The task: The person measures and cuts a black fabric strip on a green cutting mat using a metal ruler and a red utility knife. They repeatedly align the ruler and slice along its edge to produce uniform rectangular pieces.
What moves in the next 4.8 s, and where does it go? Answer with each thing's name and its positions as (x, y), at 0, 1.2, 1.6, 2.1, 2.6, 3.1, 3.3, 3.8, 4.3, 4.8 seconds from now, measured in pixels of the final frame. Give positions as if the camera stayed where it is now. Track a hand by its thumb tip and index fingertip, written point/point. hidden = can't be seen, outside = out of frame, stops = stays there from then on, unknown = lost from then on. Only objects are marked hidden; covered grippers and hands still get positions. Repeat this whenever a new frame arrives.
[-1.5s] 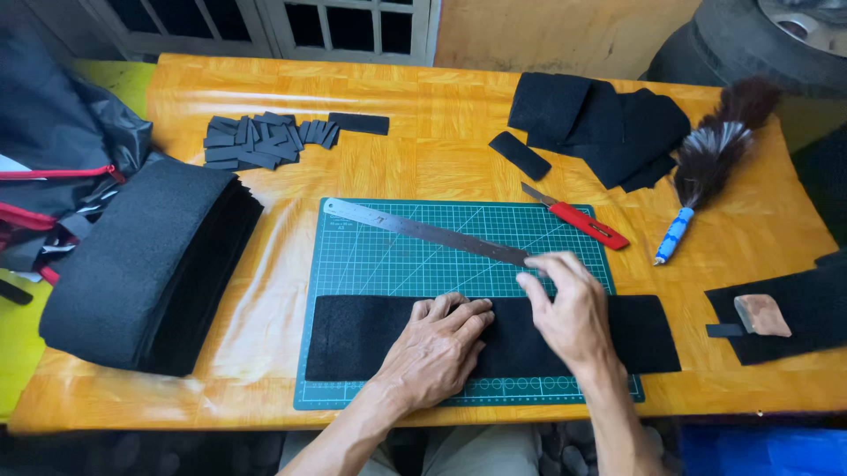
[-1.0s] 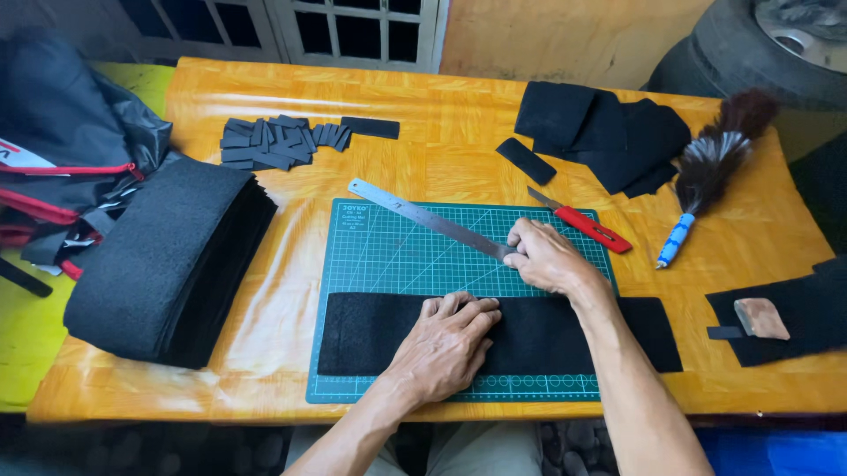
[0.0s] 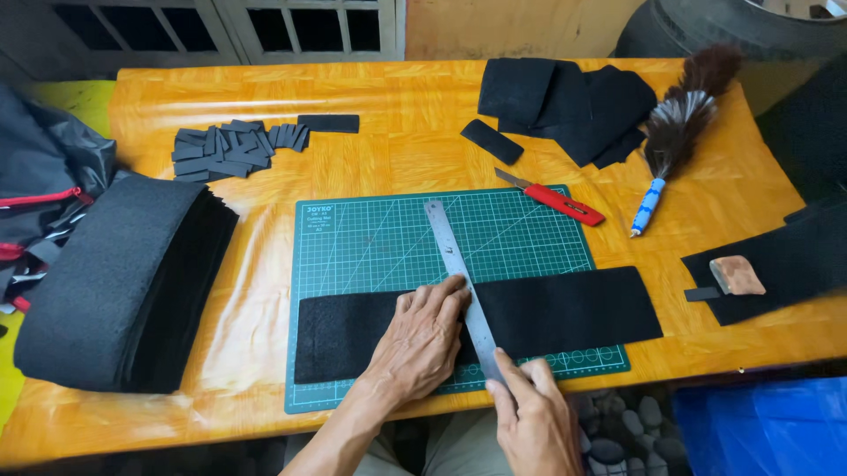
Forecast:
metal ruler: (468, 305) (476, 300) (479, 282) (480, 307) (473, 287) (479, 298) (477, 293) (479, 300) (483, 307) (485, 304)
left hand: (455, 329)/(468, 295) (488, 333)/(476, 290) (488, 317)/(479, 273) (492, 341)/(480, 294) (486, 316)/(473, 278) (489, 332)/(479, 290) (486, 328)/(479, 291) (490, 331)/(479, 289) (494, 336)/(483, 294) (496, 335)/(486, 285)
right hand: (489, 384)/(496, 350) (488, 330)/(488, 295) (493, 306)/(488, 277) (492, 336)/(493, 300) (486, 311)/(486, 280) (485, 341)/(490, 299) (484, 342)/(492, 294) (472, 360)/(492, 295) (474, 367)/(495, 298) (477, 365)/(497, 294)

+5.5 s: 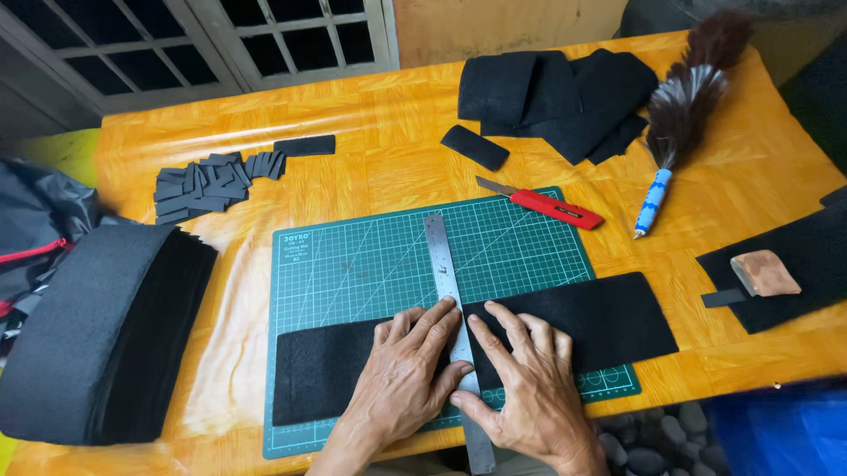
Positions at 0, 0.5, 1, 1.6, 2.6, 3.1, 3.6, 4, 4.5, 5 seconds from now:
right hand: (453, 398)/(470, 320) (453, 400)/(471, 322) (453, 402)/(471, 323) (451, 403)/(473, 323) outside/(471, 388) outside/(472, 396) stops

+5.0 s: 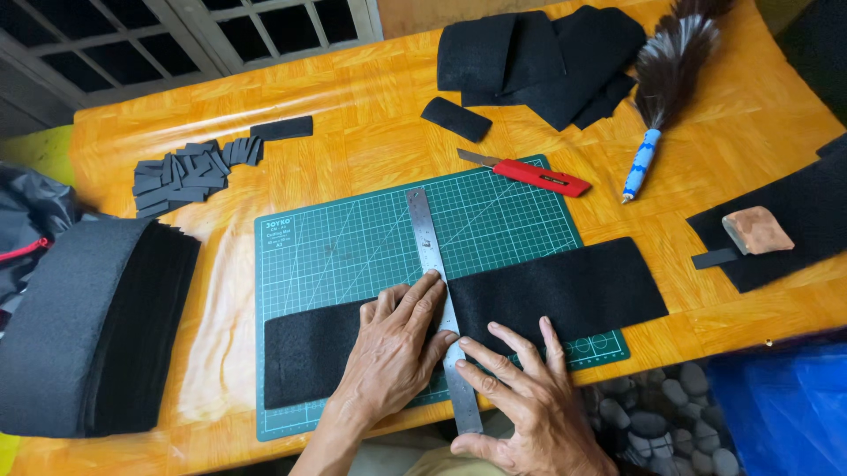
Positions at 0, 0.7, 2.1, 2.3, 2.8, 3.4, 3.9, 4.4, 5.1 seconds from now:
right hand: (447, 446)/(455, 368) (446, 443)/(455, 366) (449, 452)/(456, 368) (449, 449)/(456, 368) (450, 450)/(457, 370) (448, 456)/(460, 374) (449, 447)/(458, 372) (453, 449)/(459, 373) (467, 350)/(465, 308)

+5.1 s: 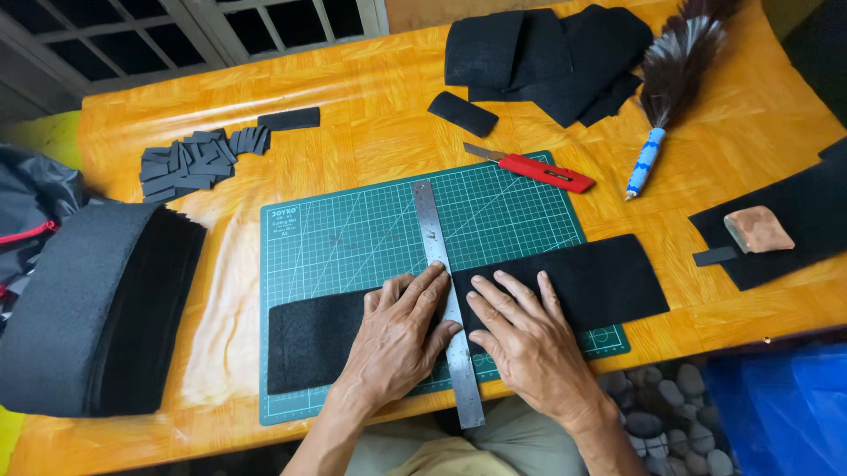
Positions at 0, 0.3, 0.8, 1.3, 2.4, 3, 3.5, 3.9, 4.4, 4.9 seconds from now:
left hand: (456, 325)/(447, 273) (457, 325)/(446, 273) (456, 327)/(444, 274) (457, 326)/(445, 273) (458, 326)/(446, 273) (447, 317)/(447, 274) (454, 330)/(436, 270) (455, 332)/(432, 276) (453, 329)/(434, 250) (454, 331)/(433, 268)
right hand: (470, 338)/(469, 297) (470, 334)/(468, 297) (452, 385)/(465, 296) (456, 375)/(452, 318) stops

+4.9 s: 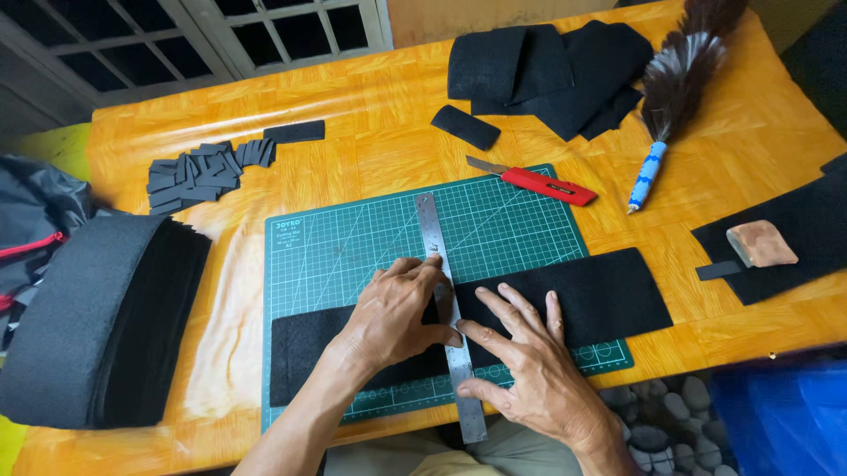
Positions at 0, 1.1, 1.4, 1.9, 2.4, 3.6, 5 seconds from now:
left hand: (457, 345)/(437, 282) (455, 347)/(440, 302) (455, 348)/(439, 297) (456, 347)/(441, 295) (462, 378)/(442, 283) (467, 391)/(443, 286) (471, 397)/(439, 290)
right hand: (460, 390)/(456, 330) (460, 391)/(455, 331) (460, 391)/(457, 328) (461, 392)/(456, 329) (458, 393)/(456, 331) (454, 416)/(455, 328) (537, 210)/(538, 186)

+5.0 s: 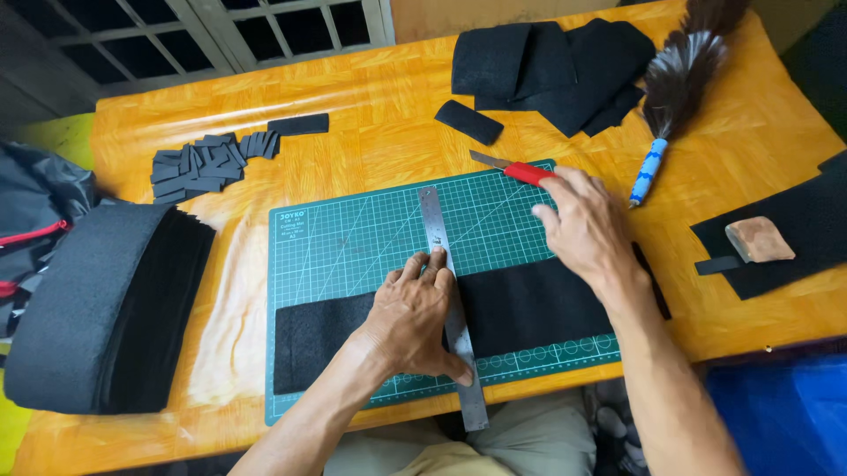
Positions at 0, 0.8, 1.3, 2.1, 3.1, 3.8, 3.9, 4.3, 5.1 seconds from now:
red utility knife: (533, 176) (499, 307) (485, 328) (476, 331) (474, 333) (476, 343) (476, 348) (482, 366) (502, 427)
right hand: (538, 206)/(539, 182) (510, 349)/(514, 294) (499, 363)/(495, 309) (480, 372)/(480, 315) (469, 374)/(472, 307) (481, 396)/(477, 324) (482, 399)/(477, 328) (486, 423)/(481, 345) outside/(507, 415)

